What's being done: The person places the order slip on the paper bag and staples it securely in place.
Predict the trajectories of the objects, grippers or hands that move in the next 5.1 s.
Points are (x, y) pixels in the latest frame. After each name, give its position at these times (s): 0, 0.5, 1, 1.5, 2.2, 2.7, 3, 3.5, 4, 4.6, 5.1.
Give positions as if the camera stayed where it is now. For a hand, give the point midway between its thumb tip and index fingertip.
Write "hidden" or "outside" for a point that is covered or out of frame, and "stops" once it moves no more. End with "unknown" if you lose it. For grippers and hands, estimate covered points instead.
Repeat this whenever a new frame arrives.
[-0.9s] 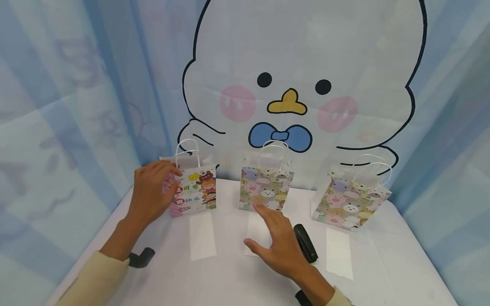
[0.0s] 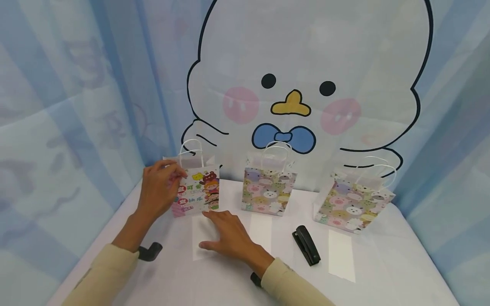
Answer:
white paper order slip: (203, 235) (203, 236) (206, 234) (208, 227) (199, 193) (196, 193) (196, 191) (195, 189) stops
right hand: (203, 227) (203, 229) (204, 224) (208, 218) (200, 190) (197, 187) (200, 191) (235, 206) (274, 221) (302, 231) (300, 231)

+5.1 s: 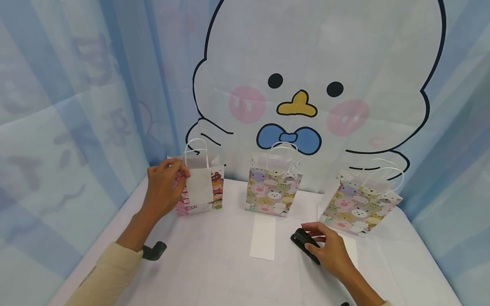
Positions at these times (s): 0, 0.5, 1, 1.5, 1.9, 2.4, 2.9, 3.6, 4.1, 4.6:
black stapler: (307, 245) (307, 243) (307, 239) (307, 242) (309, 244) (308, 241) (310, 234) (301, 234) (299, 237) (277, 229)
right hand: (304, 233) (305, 235) (308, 237) (307, 242) (303, 240) (304, 239) (306, 228) (294, 233) (295, 240) (272, 232)

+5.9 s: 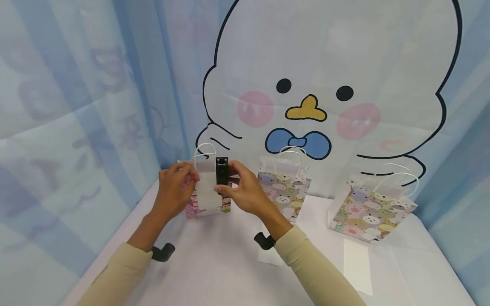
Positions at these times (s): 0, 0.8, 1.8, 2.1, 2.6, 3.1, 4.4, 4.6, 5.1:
black stapler: (222, 173) (205, 162) (202, 164) (216, 159) (246, 189) (288, 223) (326, 250) stops
left hand: (199, 180) (200, 179) (200, 178) (199, 180) (198, 180) (198, 181) (264, 178) (271, 179) (275, 178)
right hand: (219, 178) (205, 169) (204, 169) (216, 164) (251, 189) (284, 213) (317, 246) stops

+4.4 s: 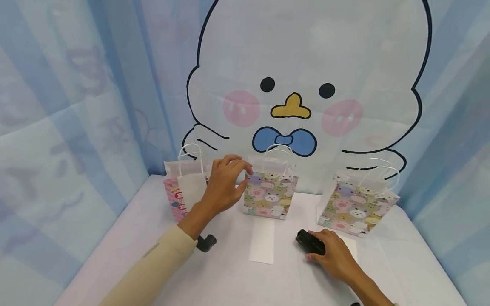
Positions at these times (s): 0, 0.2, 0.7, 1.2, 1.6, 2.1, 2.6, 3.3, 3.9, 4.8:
white paper order slip: (263, 241) (263, 241) (263, 241) (263, 241) (263, 241) (263, 241) (259, 237) (265, 238) (270, 210) (266, 198)
left hand: (251, 177) (258, 178) (263, 177) stops
right hand: (307, 243) (307, 246) (306, 246) (293, 234) (274, 233) (264, 236) (264, 231) (270, 231) (273, 208) (272, 193)

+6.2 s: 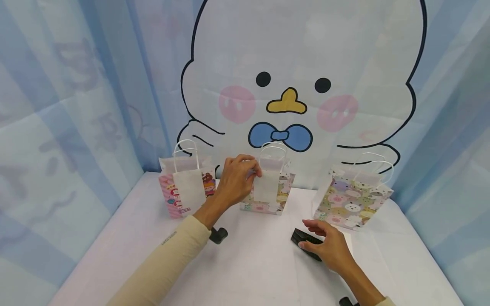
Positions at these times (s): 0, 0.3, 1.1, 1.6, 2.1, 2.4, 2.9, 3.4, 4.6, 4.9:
black stapler: (308, 245) (309, 242) (306, 238) (298, 221) (285, 206) (279, 192) (277, 172) (270, 160) (265, 163) (265, 160)
right hand: (302, 230) (301, 238) (302, 238) (295, 220) (284, 209) (279, 198) (276, 177) (272, 166) (266, 172) (267, 171)

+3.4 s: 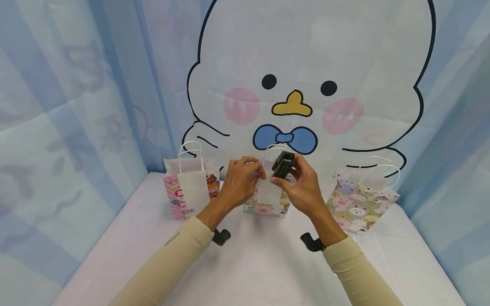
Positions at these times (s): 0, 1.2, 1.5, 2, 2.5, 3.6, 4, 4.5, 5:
black stapler: (283, 166) (274, 168) (275, 167) (291, 161) (312, 177) (357, 223) (378, 243) (392, 258) (398, 264)
left hand: (263, 178) (264, 177) (264, 176) (264, 177) (264, 176) (264, 176) (265, 178) (268, 173) (287, 171)
right hand: (277, 169) (270, 174) (271, 173) (286, 163) (306, 179) (353, 220) (373, 237) (385, 252) (390, 261)

